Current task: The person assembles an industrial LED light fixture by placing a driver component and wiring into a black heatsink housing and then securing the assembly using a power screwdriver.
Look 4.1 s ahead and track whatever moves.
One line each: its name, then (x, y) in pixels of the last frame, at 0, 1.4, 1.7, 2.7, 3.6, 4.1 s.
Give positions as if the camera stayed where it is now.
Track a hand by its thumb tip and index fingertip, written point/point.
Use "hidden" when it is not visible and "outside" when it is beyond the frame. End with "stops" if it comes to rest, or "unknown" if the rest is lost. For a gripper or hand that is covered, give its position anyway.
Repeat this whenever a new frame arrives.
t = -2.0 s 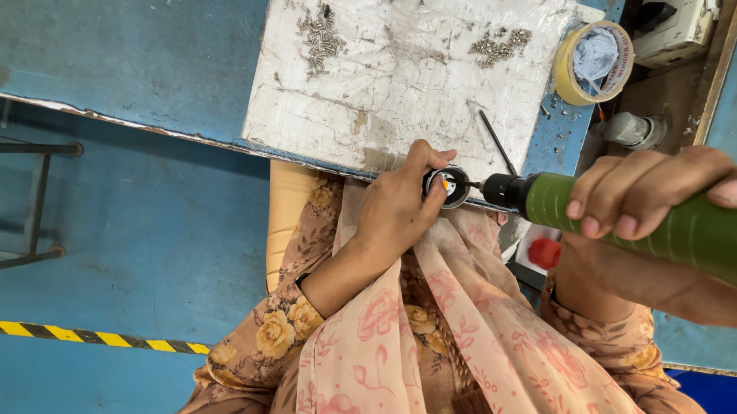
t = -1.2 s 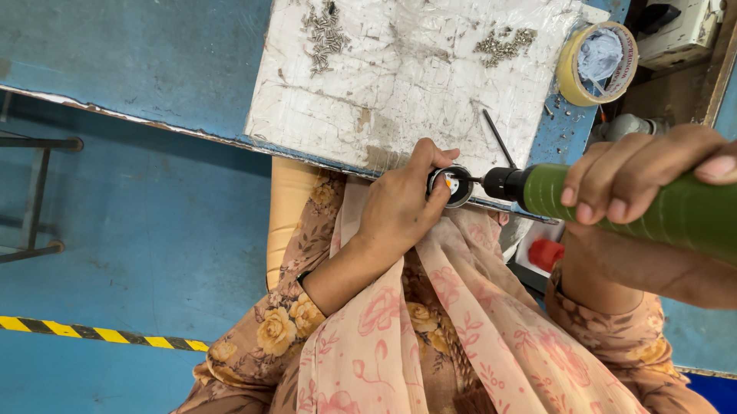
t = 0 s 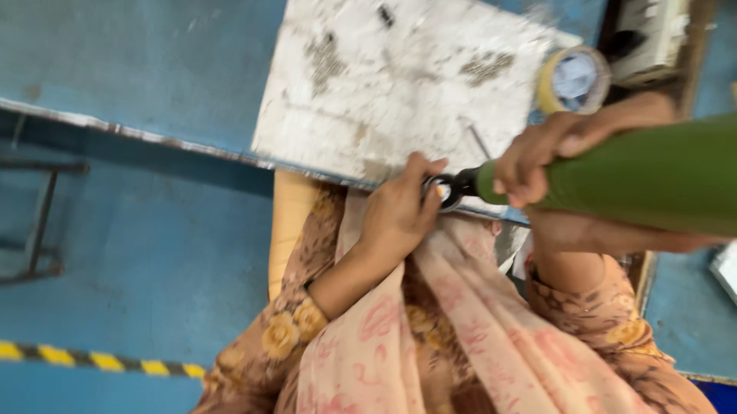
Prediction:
green power screwdriver: (616, 178) (608, 152) (627, 177) (667, 160) (644, 153) (621, 175)
black heatsink housing with LED and cable: (441, 192) (453, 188) (464, 189) (460, 171) (462, 166) (465, 158)
left hand: (434, 186)/(433, 164) (478, 218)/(452, 167) (482, 223)/(469, 158) (469, 201)/(469, 144) (466, 194)/(467, 137) (464, 186)/(470, 127)
right hand: (735, 231)/(576, 149) (649, 139)/(653, 136) (735, 196)/(704, 177) outside/(723, 107) outside/(695, 102) outside/(689, 126)

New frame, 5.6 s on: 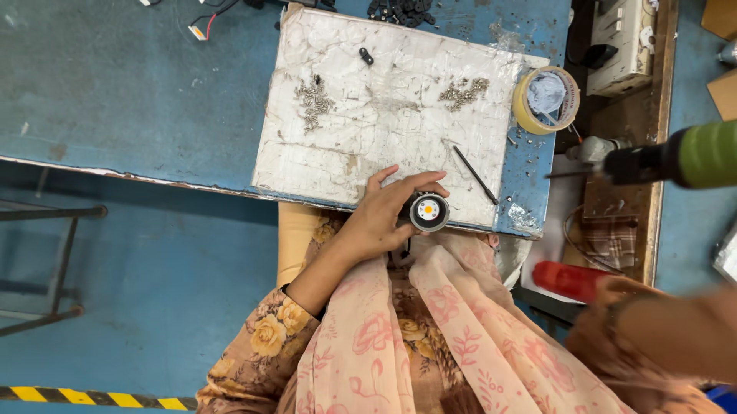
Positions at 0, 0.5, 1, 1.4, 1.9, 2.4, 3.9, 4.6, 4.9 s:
green power screwdriver: (685, 159) (694, 76) (710, 97) (723, 115) stops
black heatsink housing with LED and cable: (426, 212) (420, 208) (424, 212) (371, 182) (410, 210) (428, 192) (421, 197) (427, 200) (428, 196)
left hand: (420, 233)/(441, 173) (423, 237)/(429, 171) (428, 240)/(428, 176) (371, 208)/(353, 147) (410, 235)/(398, 176) (428, 226)/(421, 173) (426, 192)/(417, 183) (429, 193)/(429, 182) (433, 209)/(432, 189)
right hand: outside/(687, 205) outside/(725, 254) (604, 303)/(589, 256) (463, 260)/(467, 231) (409, 239)/(425, 184) (431, 219)/(439, 171) (573, 354)/(595, 269) (413, 230)/(439, 181) (415, 221)/(428, 179)

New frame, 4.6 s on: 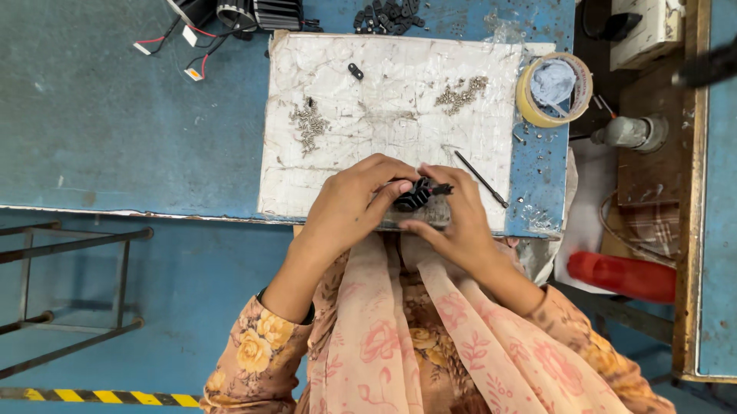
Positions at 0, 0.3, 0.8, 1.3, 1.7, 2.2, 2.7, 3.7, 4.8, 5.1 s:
left hand: (410, 188)/(412, 176) (417, 203)/(414, 183) (417, 188)/(408, 171) (423, 171)/(414, 164) (419, 168)/(414, 166) (420, 173)/(407, 168) (427, 169)/(417, 164) (423, 168)/(416, 164) (380, 29)/(375, 15) (382, 35)/(377, 33)
right hand: (405, 225)/(426, 173) (410, 214)/(418, 170) (404, 215)/(430, 169) (405, 214)/(431, 181) (406, 216)/(427, 183) (401, 218)/(417, 183) (402, 218)/(420, 178) (404, 224)/(417, 184) stops

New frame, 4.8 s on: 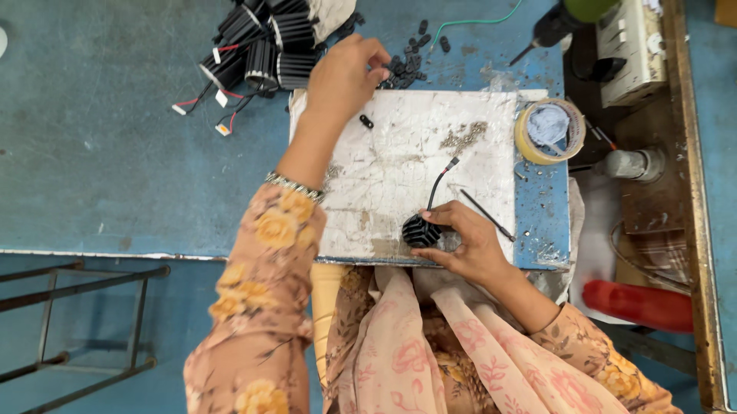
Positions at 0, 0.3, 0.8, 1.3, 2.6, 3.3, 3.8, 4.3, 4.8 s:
small black plastic cable clamp: hidden (388, 89) (389, 179) (416, 206) hidden hidden (434, 226) stops
left hand: (385, 76)/(380, 65) (388, 79)/(382, 78) (377, 177)/(374, 164) (408, 216)/(409, 204) (420, 227)/(425, 221) (423, 227)/(423, 221) (424, 230)/(431, 221) (422, 233)/(423, 222) (419, 233)/(422, 221)
right hand: (416, 254)/(427, 219) (415, 253)/(426, 219) (419, 252)/(429, 216) (419, 250)/(430, 215) (418, 253)/(434, 215) (419, 254)/(443, 226) stops

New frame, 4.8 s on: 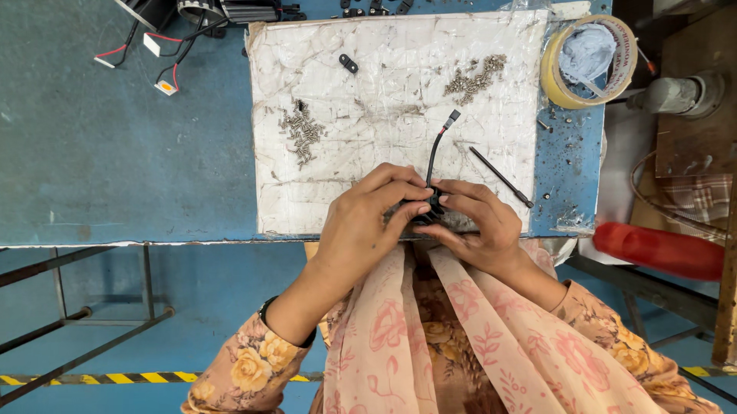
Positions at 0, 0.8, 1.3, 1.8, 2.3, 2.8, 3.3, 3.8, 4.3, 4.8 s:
left hand: (422, 207)/(426, 193) (421, 206)/(429, 196) (426, 224)/(430, 207) (427, 209)/(431, 200) (427, 205)/(434, 199) (431, 203)/(435, 194) stops
right hand: (420, 229)/(446, 197) (421, 230)/(444, 197) (423, 229)/(446, 198) (423, 228)/(446, 198) (447, 224)/(469, 195) (478, 100)/(479, 91) (477, 175)/(473, 172) (456, 187)/(453, 184) (460, 187)/(457, 185) (453, 184)/(460, 173)

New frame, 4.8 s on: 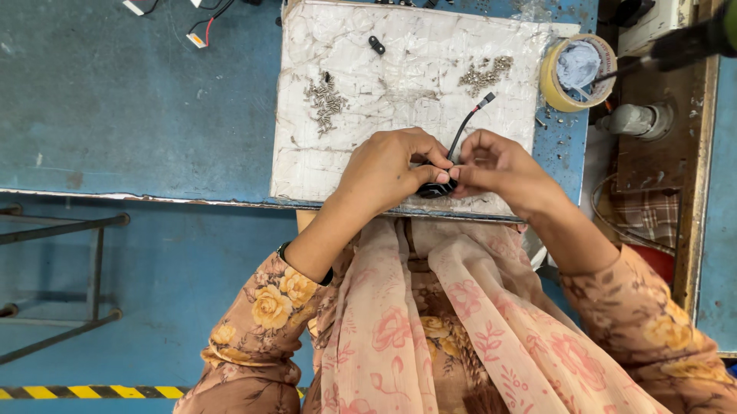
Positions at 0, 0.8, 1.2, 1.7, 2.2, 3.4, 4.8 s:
green power screwdriver: (705, 39) outside (694, 150) (668, 157) (652, 149) (670, 149) outside
left hand: (446, 176)/(441, 167) (446, 179)/(441, 170) (442, 176)/(438, 166) (441, 174)/(438, 166) (443, 173)/(440, 163) (443, 201)/(447, 146) (440, 152)/(433, 150)
right hand: (456, 173)/(462, 164) outside outside outside outside outside outside

